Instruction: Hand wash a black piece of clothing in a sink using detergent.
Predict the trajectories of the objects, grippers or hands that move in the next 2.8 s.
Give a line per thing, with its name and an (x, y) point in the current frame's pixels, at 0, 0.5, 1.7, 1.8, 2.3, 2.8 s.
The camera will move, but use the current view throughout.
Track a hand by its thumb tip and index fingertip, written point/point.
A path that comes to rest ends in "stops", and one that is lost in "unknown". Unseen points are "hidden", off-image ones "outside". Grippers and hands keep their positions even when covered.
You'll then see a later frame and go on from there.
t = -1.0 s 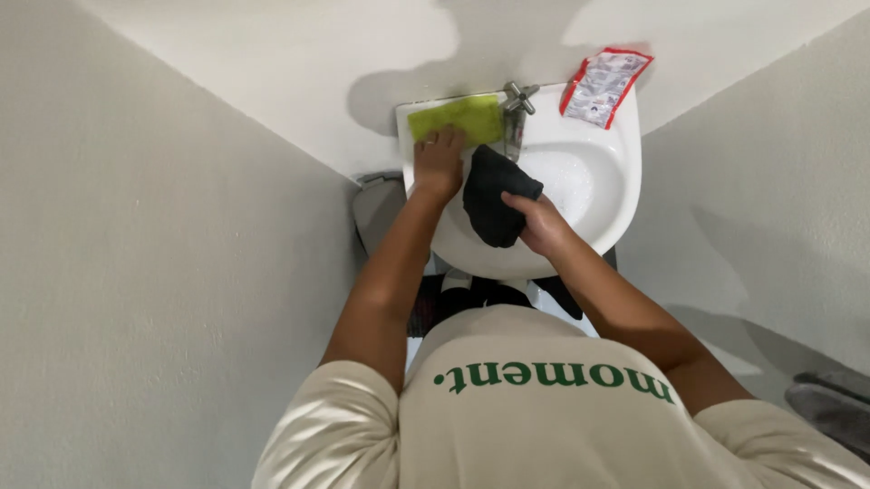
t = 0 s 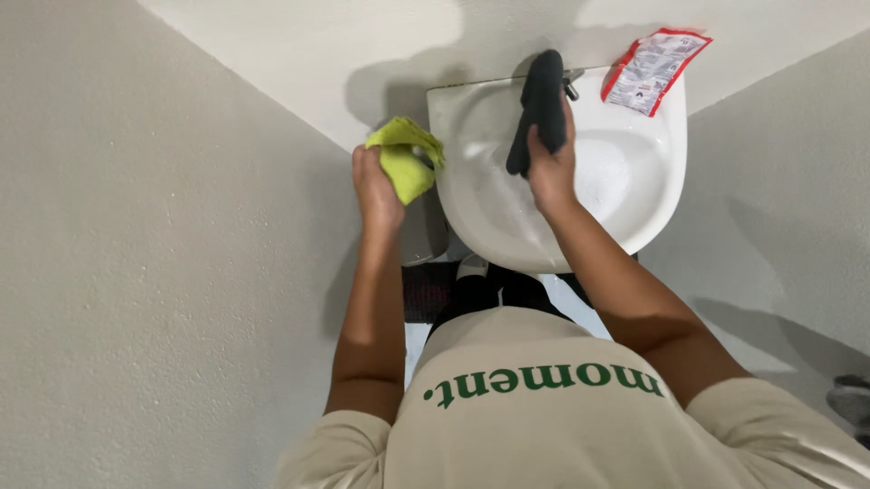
yellow-green cloth: (405, 156) (387, 196) (390, 195) (393, 194) (404, 168) (426, 105)
folded black garment: (540, 111) (467, 97) (489, 114) (501, 101) (483, 229) (549, 265)
left hand: (374, 152)/(386, 146) (361, 193)/(369, 194) (368, 188)/(369, 196) (366, 195)/(373, 188) (382, 162)/(385, 169) (440, 112)/(429, 112)
right hand: (532, 134)/(555, 91) (444, 135)/(447, 94) (472, 155)/(472, 114) (488, 137)/(488, 94) (486, 267)/(466, 237) (548, 299)/(532, 275)

